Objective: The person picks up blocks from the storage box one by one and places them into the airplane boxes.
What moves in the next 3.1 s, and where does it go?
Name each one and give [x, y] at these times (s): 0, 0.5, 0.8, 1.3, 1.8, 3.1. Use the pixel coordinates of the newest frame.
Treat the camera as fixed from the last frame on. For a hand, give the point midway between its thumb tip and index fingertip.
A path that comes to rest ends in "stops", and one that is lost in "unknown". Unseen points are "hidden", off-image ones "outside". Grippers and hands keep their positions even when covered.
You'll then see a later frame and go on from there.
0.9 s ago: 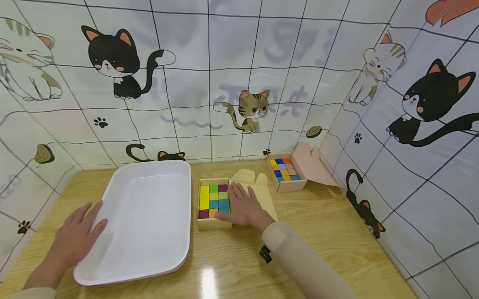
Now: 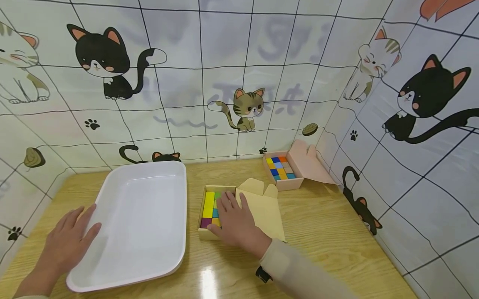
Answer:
yellow cardboard box of colored blocks: [228, 212] [228, 212] [233, 212] [254, 213] [278, 210] [304, 206]
right hand: [216, 211] [200, 212] [204, 215] [227, 211] [253, 207] [287, 208]

